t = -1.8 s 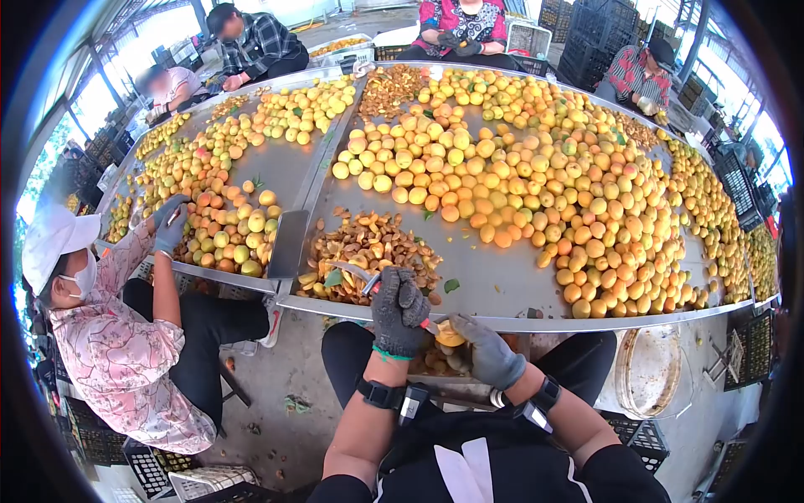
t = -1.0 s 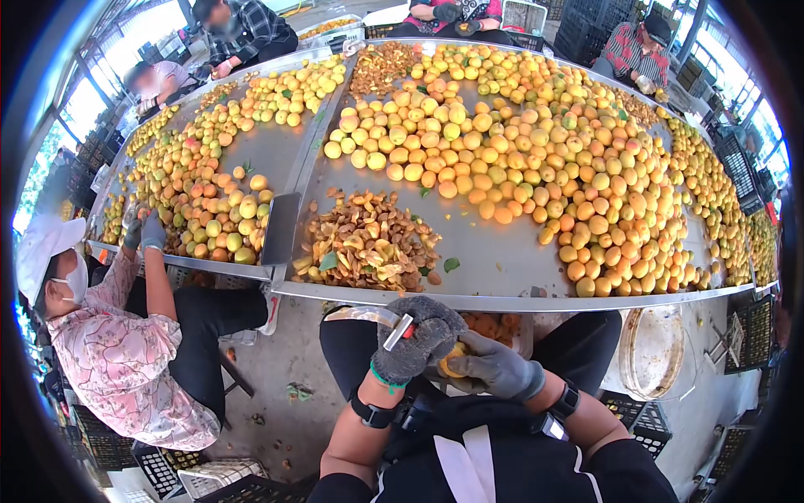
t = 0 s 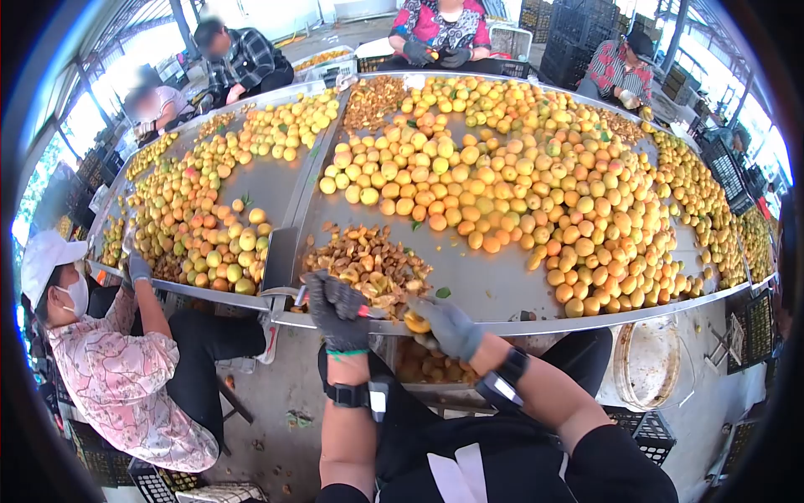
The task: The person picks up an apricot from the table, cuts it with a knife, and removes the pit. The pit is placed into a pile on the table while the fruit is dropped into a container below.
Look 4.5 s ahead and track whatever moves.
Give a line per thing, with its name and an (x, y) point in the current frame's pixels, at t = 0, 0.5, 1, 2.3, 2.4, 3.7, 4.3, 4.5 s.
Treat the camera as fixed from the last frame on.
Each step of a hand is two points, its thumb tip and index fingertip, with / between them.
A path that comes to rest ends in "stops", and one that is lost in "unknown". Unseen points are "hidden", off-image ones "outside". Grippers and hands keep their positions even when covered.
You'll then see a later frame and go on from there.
red-handled curved knife: (329, 299) (331, 341) (347, 346) (485, 345) (485, 344) (498, 361) (503, 370) (511, 367)
apricot: hidden hidden hidden (525, 339) (534, 343) (543, 348) stops
left hand: (306, 282)/(325, 276) (309, 322)/(322, 322) (332, 328)/(345, 328) (482, 368)/(484, 354) (485, 369)/(485, 353) (506, 378)/(497, 357) (515, 383)/(504, 358) (520, 382)/(510, 358)
right hand: (411, 307)/(404, 320) (464, 375)/(459, 366) (471, 239)/(464, 222) (522, 341)/(511, 332) (532, 342)/(519, 335) (536, 361)/(527, 338) (539, 369)/(530, 348) (534, 367)/(527, 347)

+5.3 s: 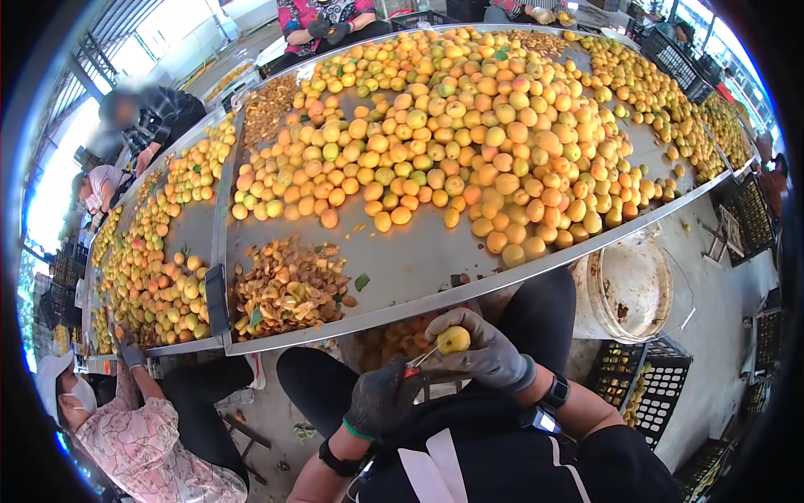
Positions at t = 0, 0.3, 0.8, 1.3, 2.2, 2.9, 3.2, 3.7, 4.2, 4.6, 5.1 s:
red-handled curved knife: (413, 367) (404, 357) (413, 359) (419, 362) (428, 387) (413, 361) (382, 344) (391, 382) (367, 403) (382, 396) (395, 384)
apricot: (454, 340) (446, 340) (441, 347) (439, 357) (439, 372) (429, 353) (480, 327) (409, 360) (379, 385) (393, 376) (412, 368)
left hand: (421, 380)/(408, 365) (408, 374)/(400, 361) (414, 374)/(404, 357) (426, 384)/(410, 361) (438, 402)/(435, 379) (427, 342)/(453, 331) (381, 361)/(384, 346) (398, 400)/(384, 384) (374, 417)/(362, 403) (389, 402)/(377, 395) (391, 391)/(385, 380)
right hand: (447, 362)/(436, 332) (440, 361)/(430, 332) (425, 371)/(418, 343) (429, 377)/(419, 350) (437, 392)/(427, 367) (421, 371)/(416, 345) (465, 349)/(465, 319) (404, 377)/(400, 352) (369, 396)/(363, 375) (383, 400)/(375, 371) (396, 395)/(392, 365)

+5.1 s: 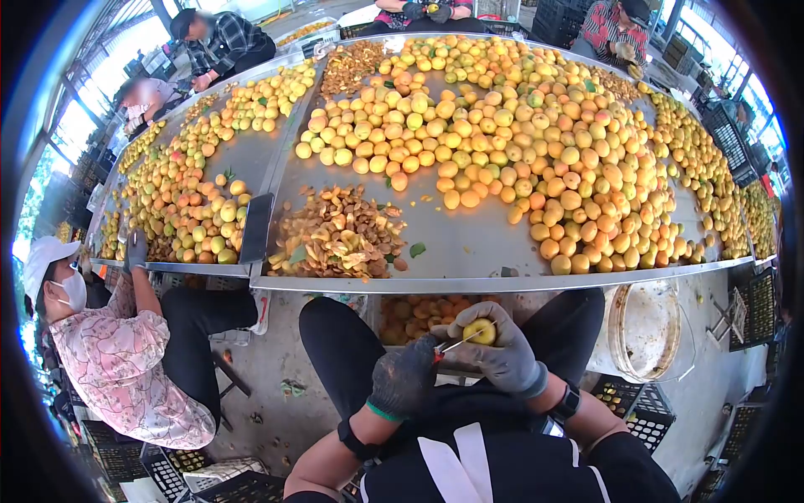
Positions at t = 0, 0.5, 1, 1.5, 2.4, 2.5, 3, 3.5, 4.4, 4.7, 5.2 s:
red-handled curved knife: (442, 351) (455, 325) (453, 311) (451, 307) (445, 298) (445, 298) (452, 309) (459, 319) (407, 292) (408, 292) (417, 267)
apricot: (480, 332) (483, 302) (474, 294) (473, 293) (463, 282) (463, 281) (471, 296) (471, 299) (455, 312) (454, 312) (460, 289)
left hand: (436, 357)/(433, 345) (465, 340)/(459, 328) (454, 322)/(440, 304) (452, 319)/(442, 300) (435, 311)/(432, 293) (435, 309)/(433, 293) (448, 324)/(440, 304) (459, 329)/(452, 313) (440, 305)/(443, 294) (434, 303)/(441, 298) (442, 275)/(440, 258)
right hand: (457, 356)/(460, 325) (476, 314)/(463, 292) (475, 294)/(462, 275) (474, 291)/(462, 272) (467, 279)/(449, 272) (462, 282)/(450, 271) (467, 301)/(461, 290) (473, 312)/(465, 281) (467, 328)/(452, 296) (451, 316)/(451, 299) (469, 277)/(459, 272)

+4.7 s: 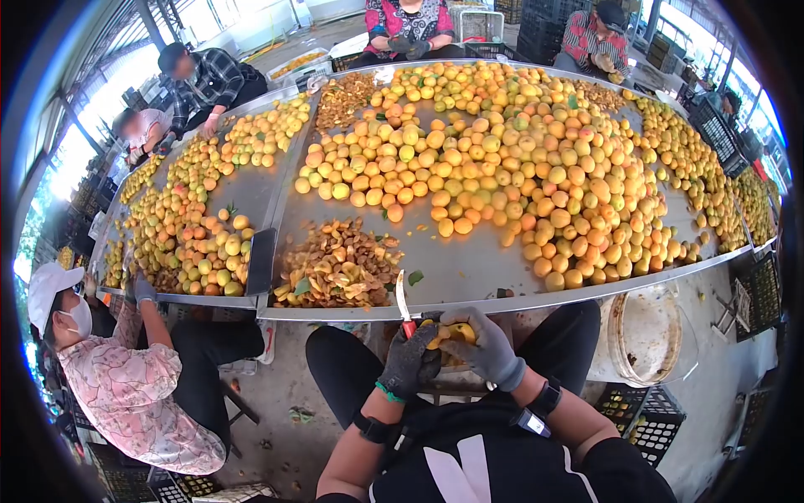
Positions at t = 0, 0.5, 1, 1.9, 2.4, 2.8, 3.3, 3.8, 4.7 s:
red-handled curved knife: (407, 318) (415, 294) (436, 324) (429, 346) (343, 340) (335, 342) (354, 339) (413, 324) (445, 343)
apricot: (451, 334) (456, 313) (470, 303) hidden hidden hidden hidden hidden hidden
apricot: hidden hidden hidden hidden hidden hidden hidden (515, 285) (475, 331)
left hand: (432, 327)/(439, 322) (439, 300)/(437, 285) (438, 329)/(432, 314) (434, 355)/(426, 354) (367, 351)/(368, 347) (354, 346)/(353, 357) (375, 351)/(374, 347) (433, 338)/(431, 337) (459, 351)/(447, 337)
right hand: (448, 338)/(447, 323) (464, 300)/(454, 297) (480, 301)/(465, 287) (473, 350)/(468, 342) (451, 269)/(454, 254) (467, 270)/(467, 253) (531, 271)/(533, 257) (519, 299)/(515, 266) (490, 313)/(470, 315)

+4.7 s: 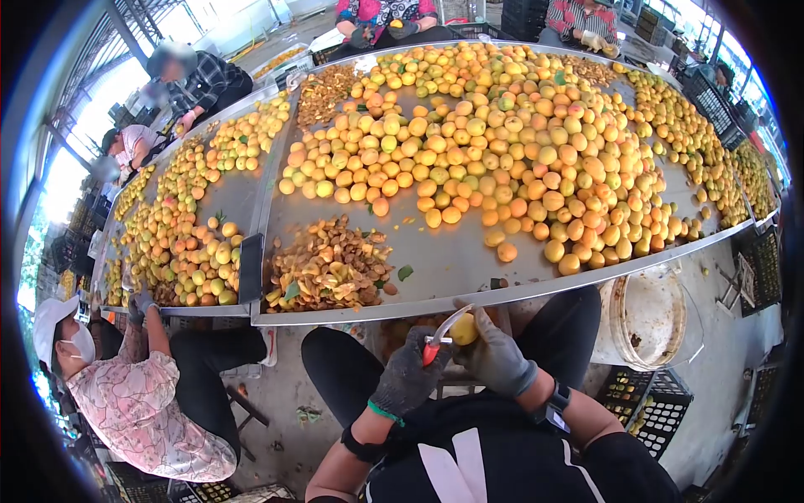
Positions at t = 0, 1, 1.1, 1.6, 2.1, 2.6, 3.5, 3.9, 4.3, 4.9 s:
red-handled curved knife: (433, 343) (442, 353) (436, 349) (417, 341) (433, 363) (437, 369) (436, 331) stops
apricot: (464, 329) (463, 347) (456, 348) (481, 315) (472, 330) (469, 340) (448, 310) (446, 307) (448, 311) (447, 314)
left hand: (448, 351)/(435, 337) (456, 365)/(451, 350) (450, 365)/(445, 349) (438, 359)/(420, 314) (445, 369)/(433, 346) (438, 372)/(433, 357) (445, 339)/(437, 329) (444, 335)/(431, 326) (430, 338)/(424, 317) (422, 341)/(420, 315)
right hand: (478, 310)/(457, 313) (462, 346)/(455, 336) (453, 354)/(450, 339) (482, 332)/(474, 300) (466, 354)/(464, 317) (463, 363)/(463, 329) (447, 316)/(437, 296) (449, 311)/(439, 294) (457, 302)/(437, 296) (441, 325)/(434, 307)

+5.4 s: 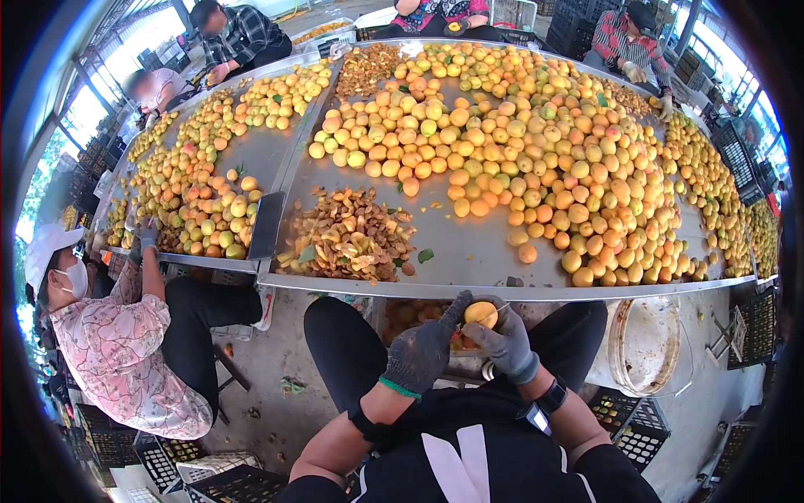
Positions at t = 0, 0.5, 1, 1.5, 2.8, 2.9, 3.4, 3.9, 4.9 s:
red-handled curved knife: (457, 327) (457, 326) (451, 318) (438, 313) (385, 281) (392, 287) (386, 289) (407, 306) (383, 285)
apricot: (481, 316) (478, 312) (474, 311) (479, 320) (452, 346) (449, 352) (454, 346) (454, 350) (436, 351)
left hand: (442, 337)/(462, 294) (441, 332)/(463, 287) (456, 333)/(463, 291) (437, 326)/(444, 306) (411, 271)/(417, 267) (417, 279)/(426, 277) (414, 276)/(417, 288) (438, 297)/(435, 310) (409, 284)/(411, 298)
right hand: (467, 327)/(467, 306) (469, 320)/(465, 308) (465, 327)/(464, 302) (483, 313)/(467, 311) (450, 341)/(440, 328) (452, 345)/(435, 337) (445, 353)/(443, 332) (450, 353)/(444, 337) (437, 343)/(425, 338)

